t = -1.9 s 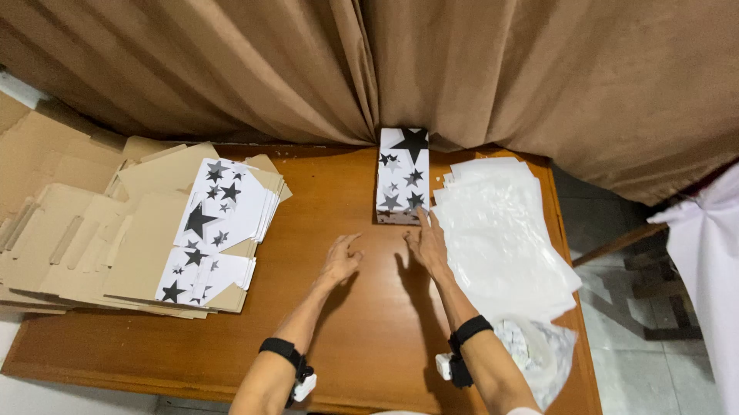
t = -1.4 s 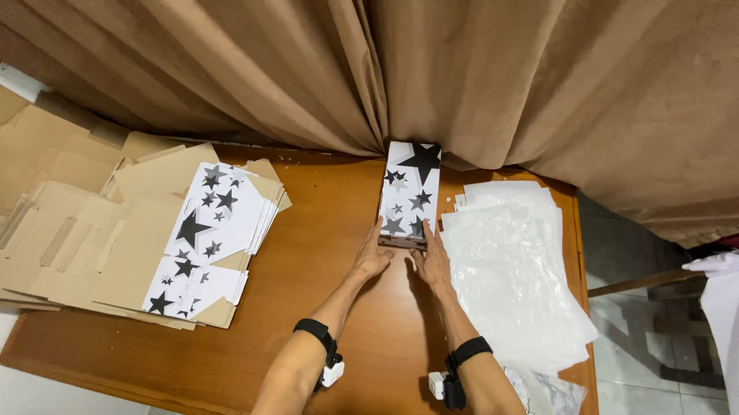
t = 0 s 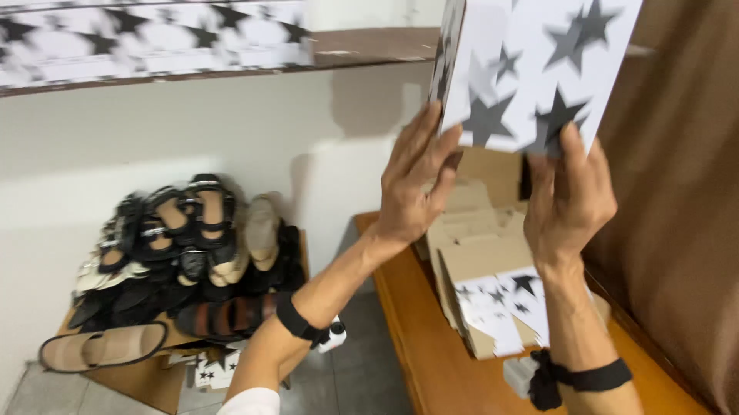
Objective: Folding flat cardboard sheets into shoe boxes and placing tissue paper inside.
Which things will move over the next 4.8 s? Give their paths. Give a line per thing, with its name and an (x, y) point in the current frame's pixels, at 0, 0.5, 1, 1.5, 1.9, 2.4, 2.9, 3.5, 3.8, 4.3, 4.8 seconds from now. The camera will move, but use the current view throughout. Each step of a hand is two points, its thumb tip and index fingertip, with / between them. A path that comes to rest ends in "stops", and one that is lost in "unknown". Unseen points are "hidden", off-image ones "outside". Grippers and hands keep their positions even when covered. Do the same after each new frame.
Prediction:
white star-patterned shoe box: (531, 71) outside outside hidden hidden hidden hidden hidden hidden hidden hidden
star-patterned folding cardboard shoe box: (499, 297) (499, 297) (499, 297) (499, 297) (499, 297) (499, 297) (499, 297) (499, 297) (499, 297) (499, 297) (599, 299)
left hand: (456, 163)/(455, 135) outside outside outside outside (345, 172)/(337, 137) (464, 344)/(477, 315) (530, 366)/(534, 330) (540, 353)/(542, 316) (541, 327)/(540, 286) (553, 313)/(555, 287)
right hand: (545, 152)/(572, 126) outside outside outside outside (364, 173)/(369, 134) (546, 387)/(553, 363) outside outside outside outside

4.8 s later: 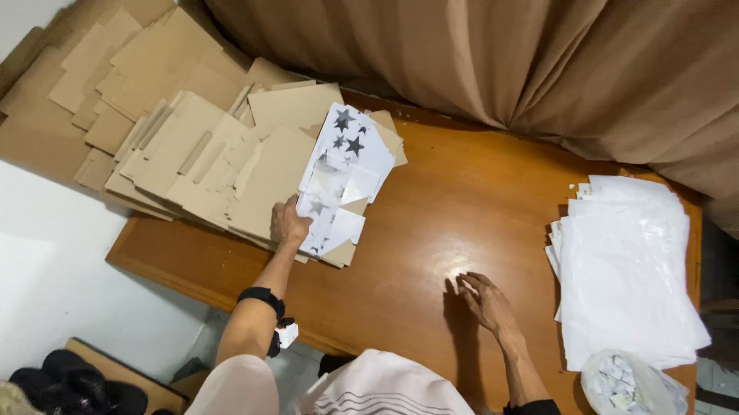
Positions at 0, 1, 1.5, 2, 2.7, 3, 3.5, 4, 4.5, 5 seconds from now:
star-patterned folding cardboard shoe box: (327, 182) (449, 247) (462, 284) (452, 276) (458, 280) (463, 280) (461, 277) (458, 277) (452, 275) (454, 286)
left hand: (311, 222)/(295, 197) (397, 224)/(401, 194) (384, 244)/(382, 237) (401, 253)/(397, 247) (404, 257)/(392, 232) (426, 290)/(413, 257) (413, 272)/(423, 242) (430, 278)/(420, 242) (423, 279)/(416, 243) (417, 277)/(414, 249)
right hand: (463, 289)/(463, 277) (501, 313)/(506, 287) (475, 321)/(478, 310) (467, 319)/(462, 304) (493, 305)/(504, 274) (491, 310)/(505, 259) (510, 306)/(534, 279) (500, 321)/(514, 291) (473, 321)/(485, 293) (500, 303)/(502, 290)

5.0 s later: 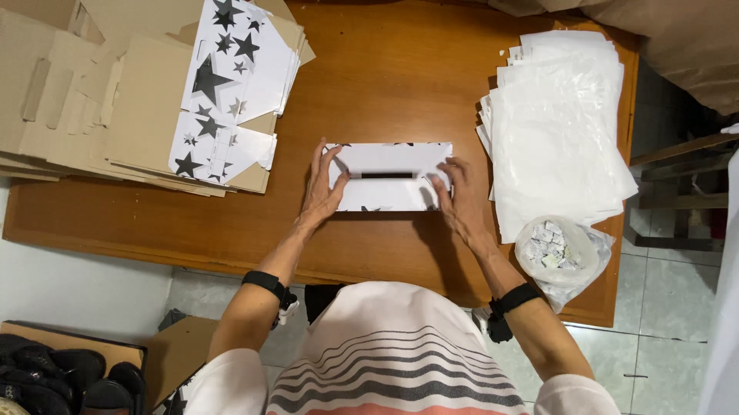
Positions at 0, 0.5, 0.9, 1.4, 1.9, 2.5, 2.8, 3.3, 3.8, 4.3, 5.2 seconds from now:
star-patterned folding cardboard shoe box: (387, 176) (388, 179) (389, 178) (397, 122) (389, 153) (383, 153) (386, 154) (387, 160) (387, 153) stops
white tissue paper sheet: hidden hidden hidden hidden (576, 122) (576, 122) (576, 122) (538, 132) (401, 135) (386, 143) (390, 143)
left hand: (347, 175)/(338, 146) (359, 178)/(340, 149) (348, 165)/(318, 137) (301, 126)/(320, 125) (333, 169)/(324, 160) (332, 175)/(320, 154) (360, 203)/(319, 155) (362, 212)/(318, 155) (364, 160)/(352, 141) (355, 170)/(349, 141) (344, 141)/(343, 127)
right hand: (428, 182)/(434, 169) (416, 169)/(442, 141) (429, 159)/(450, 139) (498, 123)/(470, 124) (449, 164)/(455, 168) (478, 165)/(471, 168) (516, 174)/(545, 158) (530, 136)/(533, 130) (388, 145)/(396, 130) (420, 166)/(418, 147) (391, 180)/(390, 167)

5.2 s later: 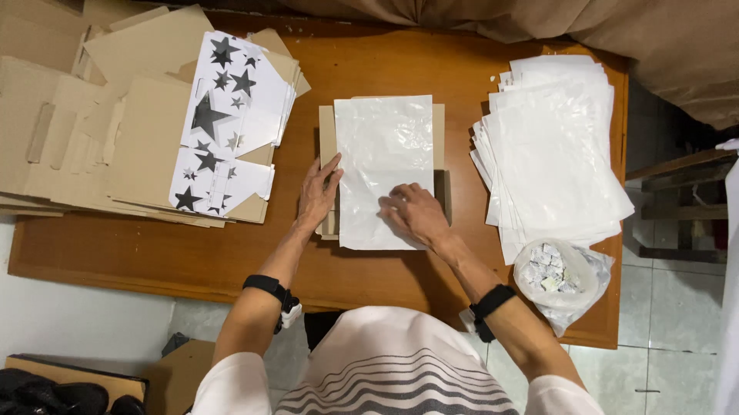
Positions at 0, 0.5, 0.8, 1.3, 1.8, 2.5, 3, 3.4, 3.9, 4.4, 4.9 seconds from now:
white tissue paper sheet: (386, 173) (383, 166) (385, 172) (379, 177) (376, 179) (395, 163) (395, 163) (395, 163) (384, 176) (381, 175) (378, 204)
small white silica gel packet: hidden hidden hidden hidden hidden hidden hidden (528, 208) (378, 203) hidden hidden
left hand: (341, 171)/(339, 157) (345, 178)/(339, 162) (348, 185)/(353, 164) (347, 187)/(348, 161) (348, 185)/(345, 159) (350, 182)/(338, 151) (347, 180)/(344, 151) (347, 182)/(346, 150) (348, 178)/(335, 151) (346, 173)/(340, 181) (344, 209)/(327, 176)
right hand: (388, 209)/(386, 195) (367, 217)/(363, 192) (394, 226)/(372, 212) (398, 213)/(385, 196) (406, 212)/(399, 190) (495, 211)/(494, 204) (538, 244)/(545, 240) (535, 204)/(538, 200) (431, 162)/(446, 150) (426, 162)/(452, 138) (411, 207)/(414, 196)

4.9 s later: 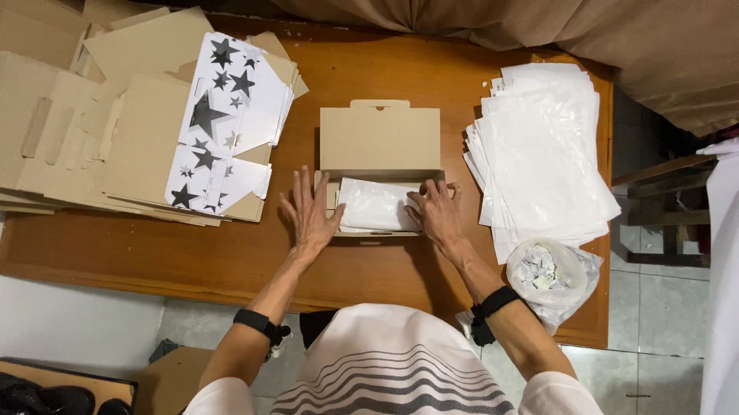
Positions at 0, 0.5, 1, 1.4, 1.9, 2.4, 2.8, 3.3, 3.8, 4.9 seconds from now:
star-patterned folding cardboard shoe box: (381, 184) (382, 185) (382, 182) (390, 188) (391, 192) (379, 205) (381, 204) stops
left hand: (344, 211)/(327, 178) (330, 207)/(326, 192) (333, 242)/(325, 206) (329, 233)/(327, 211) (332, 240)/(309, 185) (331, 238)/(307, 175) (336, 243)/(352, 216) (364, 243)/(367, 216) (366, 242)/(371, 217) (365, 244)/(373, 220)
right hand: (410, 208)/(413, 197) (443, 209)/(446, 189) (446, 238)/(439, 207) (437, 233)/(442, 216) (451, 185)/(455, 171) (446, 178)/(442, 170) (406, 233)/(406, 209) (408, 243)/(407, 216) (410, 237)/(410, 218) (389, 237)/(392, 227)

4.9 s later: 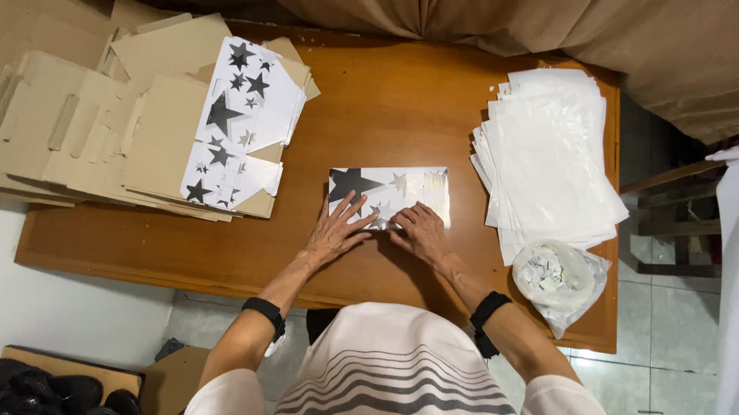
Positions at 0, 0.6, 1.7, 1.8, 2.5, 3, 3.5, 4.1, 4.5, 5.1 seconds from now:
star-patterned folding cardboard shoe box: (389, 198) (409, 166) (465, 61) (465, 60) (444, 84) stops
star-patterned folding cardboard shoe box: (226, 124) (226, 124) (226, 124) (226, 124) (226, 124) (229, 148) (253, 142) (368, 189) (404, 220) (386, 214)
left hand: (369, 239)/(378, 215) (367, 182)/(387, 164) (438, 125)/(430, 104) (438, 124)/(430, 102) (284, 173)/(252, 149) (240, 200)/(192, 171) (246, 176)/(241, 168) (285, 185)/(288, 164) (329, 182)/(335, 171) (313, 181)/(316, 174)
right hand: (393, 233)/(396, 223) (442, 231)/(424, 203) (439, 127)/(439, 99) (441, 126)/(441, 97) (423, 138)/(432, 107) (404, 178)/(409, 153) (383, 203)/(381, 175) (407, 233)/(395, 217) (400, 242)/(397, 220) (379, 226)/(392, 205)

